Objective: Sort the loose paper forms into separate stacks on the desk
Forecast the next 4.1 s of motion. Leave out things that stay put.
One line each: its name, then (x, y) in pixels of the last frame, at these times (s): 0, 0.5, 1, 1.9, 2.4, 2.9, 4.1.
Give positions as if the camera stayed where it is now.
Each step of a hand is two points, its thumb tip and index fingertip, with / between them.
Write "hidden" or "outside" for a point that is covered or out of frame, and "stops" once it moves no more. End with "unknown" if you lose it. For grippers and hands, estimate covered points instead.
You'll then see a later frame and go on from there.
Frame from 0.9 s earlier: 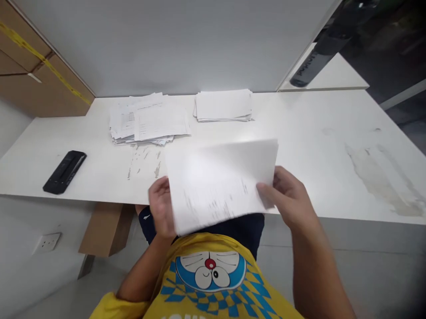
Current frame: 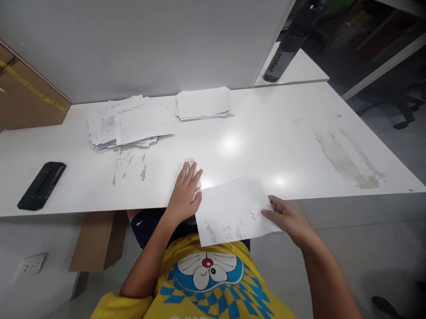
white printed paper forms: (235, 212) (236, 207) (230, 197) (224, 126) (221, 98) (201, 107) (200, 111)
white lined paper forms: (143, 124) (143, 124) (143, 124) (143, 124) (155, 129) (152, 133) (151, 173)
left hand: (198, 190)/(204, 169) (196, 189)/(204, 171) (200, 188)/(201, 168) (202, 192)/(204, 174) (161, 147)/(162, 139) (156, 146)/(145, 135) (109, 208)/(113, 199)
right hand: (259, 209)/(256, 204) (259, 207)/(258, 199) (257, 197)/(251, 190) unknown

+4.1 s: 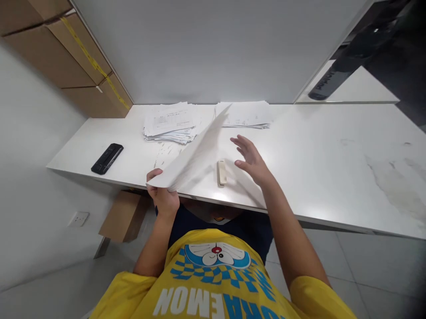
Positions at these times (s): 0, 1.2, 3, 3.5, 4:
white lined paper forms: (190, 158) (233, 200) (251, 115) (249, 116) (252, 111)
left hand: (161, 174)/(162, 169) (193, 201)/(193, 192) (215, 190)/(223, 172) (194, 154)/(190, 135) (169, 125)/(170, 128)
right hand: (232, 161)/(233, 137) (257, 209)/(258, 209) (269, 116)/(276, 104) (256, 133)/(257, 125) (260, 129)/(261, 123)

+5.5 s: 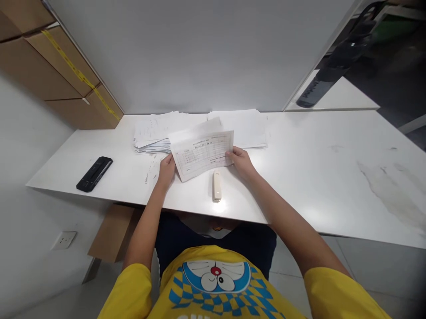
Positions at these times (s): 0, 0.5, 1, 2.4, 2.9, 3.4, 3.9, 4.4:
paper forms with printed tables: (203, 152) (206, 150) (208, 147) (214, 145) (210, 145) (209, 145) (209, 144) (222, 139)
left hand: (178, 153)/(180, 155) (179, 154)/(174, 164) (166, 143)/(167, 155) (170, 146)/(161, 138) (184, 152)/(181, 142) (187, 152)/(184, 146) (184, 150)/(181, 142) (177, 150)/(174, 140)

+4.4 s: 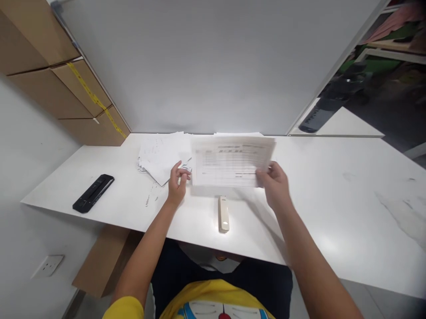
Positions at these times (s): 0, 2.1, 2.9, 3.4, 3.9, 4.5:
paper forms with printed tables: (231, 162) (259, 150) (253, 155) stops
white sheets with handwriting: (162, 159) (164, 155) (201, 170) (212, 172) (224, 175) (227, 172)
left hand: (184, 173)/(181, 161) (187, 164)/(181, 152) (201, 182)/(206, 178) (193, 160)/(192, 150) unknown
right hand: (257, 174)/(259, 170) (281, 157)/(281, 152) (239, 161)/(233, 164) unknown

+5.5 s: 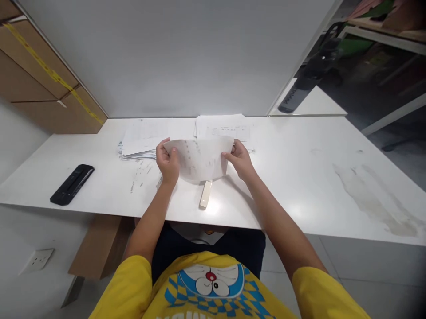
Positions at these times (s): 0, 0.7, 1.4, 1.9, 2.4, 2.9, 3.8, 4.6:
white sheets with handwriting: (200, 159) (221, 240) (236, 226) (232, 146) (223, 137) (217, 139) stops
blank white sheets: (144, 138) (144, 138) (144, 138) (144, 138) (144, 138) (144, 138) (206, 160) (205, 165)
left hand: (176, 147)/(169, 140) (210, 196)/(217, 188) (211, 197)/(214, 192) (206, 191)/(209, 189) (207, 192)/(211, 189) (164, 152)/(163, 146) (188, 173)/(202, 169) unknown
right hand: (221, 150)/(224, 146) (247, 222)/(247, 218) (260, 214)/(262, 208) (254, 138)/(253, 132) (249, 133)/(256, 130) (245, 155)/(248, 148) (222, 157)/(212, 159) (223, 157)/(219, 156)

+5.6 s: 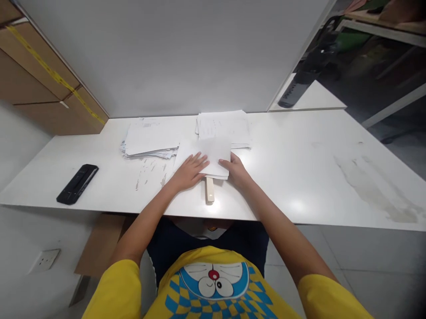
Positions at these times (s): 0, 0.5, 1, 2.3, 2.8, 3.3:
blank white sheets: (208, 159) (209, 150) hidden (247, 221) (232, 166) (223, 129)
left hand: (203, 171)/(210, 158) (185, 153)/(180, 141) (171, 151)/(173, 145) (217, 189)/(227, 183) (212, 194)/(219, 174) (211, 188)/(212, 167)
right hand: (220, 155)/(219, 150) (228, 153)/(229, 144) unknown

